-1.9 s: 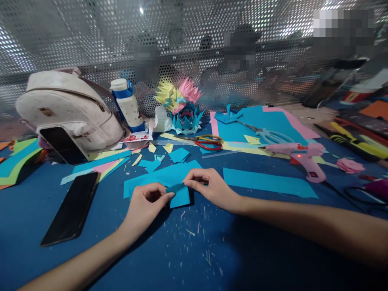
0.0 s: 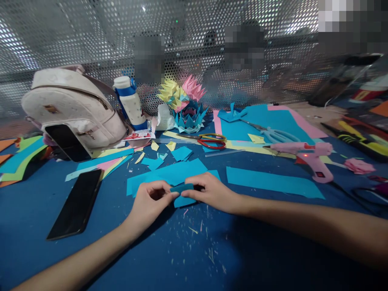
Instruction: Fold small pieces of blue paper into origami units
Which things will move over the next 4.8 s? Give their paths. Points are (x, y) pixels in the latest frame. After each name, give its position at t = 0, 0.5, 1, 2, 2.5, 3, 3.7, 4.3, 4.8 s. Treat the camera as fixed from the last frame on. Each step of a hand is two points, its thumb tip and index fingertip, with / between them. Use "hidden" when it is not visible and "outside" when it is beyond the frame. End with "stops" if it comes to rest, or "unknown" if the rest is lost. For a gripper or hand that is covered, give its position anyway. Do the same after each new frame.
left hand: (178, 191)/(171, 198) (180, 192)/(172, 200) (180, 190)/(175, 192) (176, 185)/(172, 192) (175, 187)/(174, 189) (178, 190)/(180, 189) (179, 189)/(180, 192) stops
right hand: (181, 191)/(197, 200) (184, 187)/(190, 193) (187, 179)/(196, 191) (182, 196)/(184, 190) (181, 196)/(186, 195) (183, 192)/(182, 196) (182, 194)/(182, 197) stops

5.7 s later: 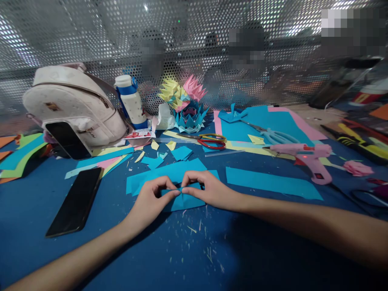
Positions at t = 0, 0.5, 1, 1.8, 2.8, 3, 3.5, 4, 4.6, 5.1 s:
small folded blue paper piece: (183, 200) (182, 198) (182, 199) (182, 200) (181, 185) (174, 178) (182, 202) (182, 203) stops
left hand: (179, 190)/(176, 197) (178, 187)/(175, 193) (178, 188)/(178, 190) (180, 189)/(180, 193) (179, 190)/(176, 179) (179, 191)/(175, 185) (180, 192)/(180, 191) (180, 192)/(181, 193) stops
right hand: (182, 190)/(183, 192) (181, 189)/(180, 187) (183, 188)/(182, 189) (183, 191)/(182, 193) (183, 181)/(188, 183) (182, 186)/(187, 185) (185, 192)/(183, 196) (184, 193)/(183, 197) (184, 194)/(186, 199) (184, 194)/(185, 200)

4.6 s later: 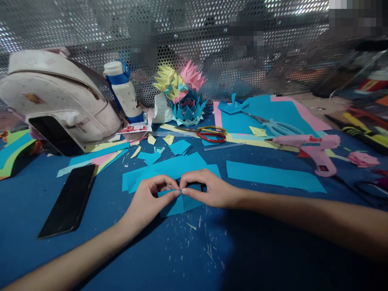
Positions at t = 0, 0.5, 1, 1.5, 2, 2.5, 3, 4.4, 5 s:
small folded blue paper piece: (182, 203) (182, 203) (182, 203) (182, 201) (181, 196) (180, 197) (176, 185) (175, 182) (179, 176)
left hand: (181, 190)/(180, 191) (181, 190)/(180, 191) (181, 190)/(180, 191) (178, 191)/(173, 195) (180, 193)/(175, 194) (179, 192)/(170, 197) (179, 190)/(171, 189) (176, 186)/(164, 187) (172, 181)/(168, 183)
right hand: (183, 191)/(185, 196) (183, 192)/(184, 197) (183, 191)/(183, 196) (181, 188)/(184, 190) (181, 183)/(183, 186) (180, 187)/(185, 188) (179, 184)/(187, 180) (180, 183)/(191, 179) (188, 168)/(186, 167)

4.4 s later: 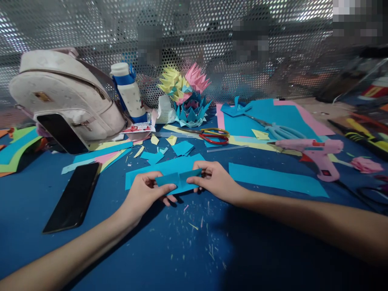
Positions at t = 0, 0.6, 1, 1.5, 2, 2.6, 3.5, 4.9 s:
small folded blue paper piece: (179, 182) (182, 176) (181, 184) (187, 165) (188, 145) stops
blue paper strip: (218, 170) (218, 170) (218, 170) (218, 170) (218, 170) (198, 180) (185, 190) (181, 190)
left hand: (180, 186)/(168, 187) (175, 181)/(171, 183) (177, 180)/(170, 197) (176, 180)/(186, 196) (174, 181)/(189, 195) (175, 180)/(188, 195) (180, 193)/(179, 195) (179, 191)/(174, 178)
right hand: (184, 184)/(194, 180) (191, 169)/(190, 168) (185, 183)/(183, 167) (192, 163)/(196, 162) (198, 153)/(193, 139) (203, 187)/(202, 170) (195, 187)/(193, 199) (184, 198)/(184, 186)

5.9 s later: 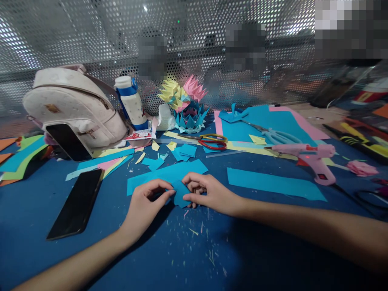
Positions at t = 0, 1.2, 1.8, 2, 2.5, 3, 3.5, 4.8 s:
left hand: (173, 190)/(173, 193) (179, 195)/(179, 197) (177, 190)/(174, 208) (178, 190)/(174, 210) (179, 192)/(173, 209) (177, 190)/(175, 207) (179, 194)/(176, 212) (180, 196)/(176, 215)
right hand: (181, 199)/(184, 190) (184, 186)/(186, 189) (183, 190)/(193, 193) (183, 192)/(185, 186) (183, 193)/(184, 186) (184, 188)/(191, 187) (183, 188)/(191, 189) (186, 182)/(192, 191)

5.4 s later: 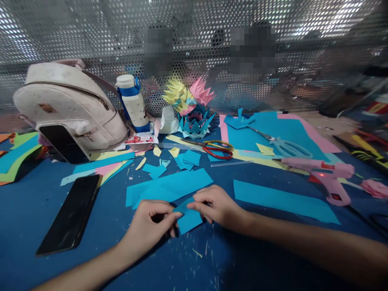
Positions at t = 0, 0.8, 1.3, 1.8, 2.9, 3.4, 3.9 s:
blue paper strip: (188, 216) (186, 212) (184, 209) (183, 213) (190, 221) (191, 229) (194, 231)
left hand: (182, 212)/(177, 236) (180, 209)/(177, 231) (180, 206)/(176, 230) (178, 208)/(173, 231) (183, 216)/(176, 241) (185, 220)/(178, 246) (186, 223)/(180, 248)
right hand: (186, 205)/(208, 221) (187, 205)/(205, 209) (189, 206)/(203, 214) (188, 222)/(201, 223) (193, 209)/(205, 218) (192, 224)/(203, 221) (193, 218)/(208, 229)

